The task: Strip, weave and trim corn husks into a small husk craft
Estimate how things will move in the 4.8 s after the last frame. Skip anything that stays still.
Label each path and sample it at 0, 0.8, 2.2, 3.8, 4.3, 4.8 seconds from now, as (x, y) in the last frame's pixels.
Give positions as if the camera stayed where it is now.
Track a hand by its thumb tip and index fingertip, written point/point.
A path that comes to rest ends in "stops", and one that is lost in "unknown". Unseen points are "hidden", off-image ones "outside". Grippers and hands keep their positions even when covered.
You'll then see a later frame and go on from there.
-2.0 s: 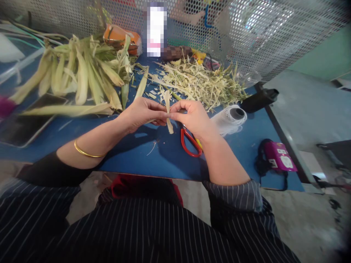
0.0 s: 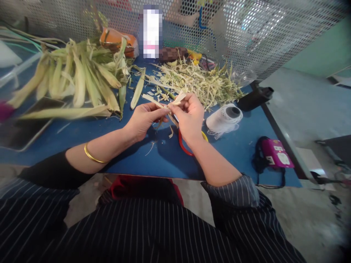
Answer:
small corn husk craft: (167, 109) (164, 110) (160, 113) (159, 113) (165, 119) (161, 135)
length of white thread: hidden hidden hidden hidden (234, 161) (193, 147)
left hand: (171, 110)/(170, 113) (169, 111)/(165, 111) (166, 111)/(163, 114) (165, 112)/(162, 114) (169, 117)/(167, 122) (169, 132)/(169, 136)
right hand: (170, 102)/(174, 97) (168, 108)/(174, 104) (168, 111)/(164, 113) (249, 85)/(251, 94) (237, 177)/(241, 188) (152, 159)/(154, 162)

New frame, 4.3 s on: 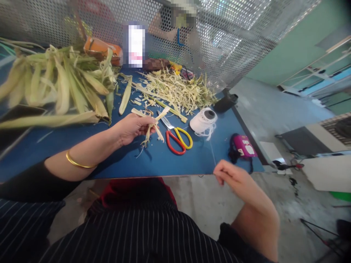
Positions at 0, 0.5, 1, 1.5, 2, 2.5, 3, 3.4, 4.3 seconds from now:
small corn husk craft: (154, 123) (151, 137) (142, 117) (140, 113) (140, 114) (140, 111) (141, 113) (142, 109) (151, 114)
red and yellow scissors: (176, 137) (176, 137) (173, 132) (186, 144) (196, 142) (178, 139) (178, 146) stops
length of white thread: (213, 155) (179, 146) (143, 136) (143, 135) (143, 136) (143, 134) (144, 135) (152, 107) hidden
left hand: (157, 120)/(156, 126) (158, 134)/(158, 138) (144, 114)/(145, 113) (140, 110)/(141, 109) (141, 112)/(141, 110) (140, 110)/(140, 110) (143, 109)/(143, 113) (144, 108)/(143, 111) (155, 114)/(153, 115)
right hand: (216, 168)/(220, 176) (144, 159)/(146, 162) (173, 146)/(173, 137) (188, 154)/(186, 139) (197, 138)/(189, 137) (180, 143)/(184, 139) (148, 112)/(149, 116) (159, 108)/(159, 113) (154, 113)/(157, 118)

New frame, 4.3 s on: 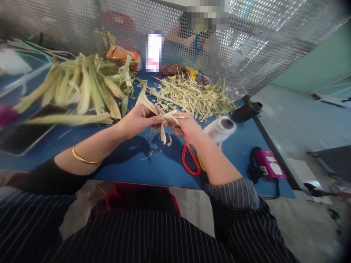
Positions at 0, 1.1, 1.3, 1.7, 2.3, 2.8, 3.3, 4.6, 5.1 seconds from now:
small corn husk craft: (163, 119) (158, 124) (165, 133) (158, 113) (160, 114) (163, 132) (156, 127) (156, 122) (158, 114)
left hand: (167, 120)/(165, 120) (160, 128)/(161, 128) (166, 137)/(166, 134) (161, 115)/(159, 113) (162, 114)/(157, 111) (165, 135)/(163, 131) (161, 130)/(159, 130) (160, 126)/(160, 125) (162, 115)/(161, 113)
right hand: (166, 118)/(168, 123) (164, 122)/(165, 130) (171, 112)/(176, 117) (166, 116)/(167, 122) (166, 116)/(169, 121) (169, 119)/(172, 124) (167, 121)/(165, 128) (165, 122)/(164, 129) (167, 124)/(168, 128)

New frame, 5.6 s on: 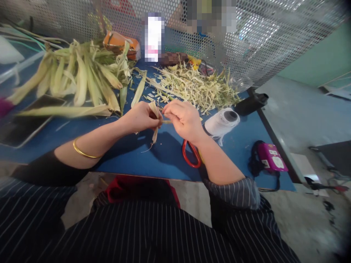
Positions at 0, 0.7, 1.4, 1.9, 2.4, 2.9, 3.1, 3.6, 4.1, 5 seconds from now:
small corn husk craft: (159, 121) (156, 112) (161, 125) (158, 108) (158, 109) (159, 112) (158, 111) (158, 114) (159, 123) (158, 117)
left hand: (163, 125)/(162, 124) (163, 113)/(161, 112) (166, 130)/(167, 122) (161, 106)/(159, 105) (158, 106)/(159, 103) (160, 110)/(159, 108) (159, 110)/(159, 107) (163, 113)/(160, 112) (164, 127)/(164, 126) (161, 121)/(161, 119)
right hand: (166, 113)/(165, 120) (165, 113)/(164, 120) (169, 113)/(171, 117) (166, 115)/(167, 118) (161, 115)/(161, 106) (161, 114)/(165, 116) (166, 109)/(169, 112) (167, 111)/(167, 117) (165, 117)/(168, 120) (164, 116)/(165, 121)

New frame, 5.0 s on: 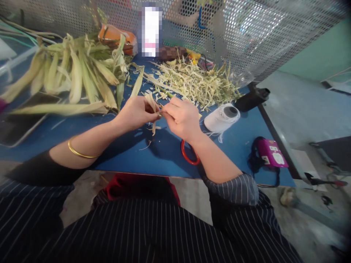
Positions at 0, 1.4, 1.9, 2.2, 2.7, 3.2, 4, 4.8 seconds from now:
small corn husk craft: (156, 113) (159, 110) (152, 107) (153, 108) (155, 109) (149, 104) (149, 99) (144, 92)
red and yellow scissors: (190, 149) (190, 149) (190, 149) (190, 149) (190, 149) (189, 137) (209, 119) (184, 122)
left hand: (159, 118)/(159, 115) (162, 112)/(162, 108) (160, 107)/(159, 105) (161, 110)/(159, 107) (161, 110)/(157, 109) (154, 102)/(148, 100) (152, 98)/(145, 96) (147, 88)/(141, 88)
right hand: (162, 112)/(163, 118) (165, 115)/(165, 116) (161, 110)/(160, 117) (160, 112)/(160, 119) (170, 102)/(169, 107) (188, 137)/(192, 133) (198, 127)/(199, 112) unknown

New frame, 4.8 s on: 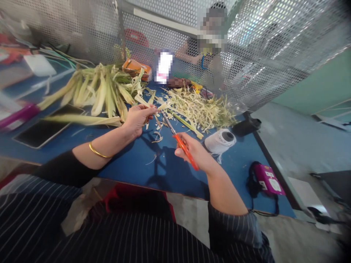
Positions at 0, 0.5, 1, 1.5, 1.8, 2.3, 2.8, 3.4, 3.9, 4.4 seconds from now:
small corn husk craft: (156, 113) (160, 118) (159, 117) (159, 119) (159, 118) (160, 119) (160, 118) (161, 118) (162, 122) (161, 125)
red and yellow scissors: (190, 142) (179, 142) (178, 140) (176, 142) (175, 142) (176, 142) (176, 142) (186, 136) (181, 140) (181, 140)
left hand: (160, 111)/(154, 110) (163, 114)/(159, 115) (163, 115)/(159, 115) (163, 116)/(159, 117) (163, 116)/(159, 115) (164, 116)/(159, 115) (165, 117)/(160, 116) (165, 117)/(163, 117) (164, 123)/(165, 123) (165, 122)/(165, 123)

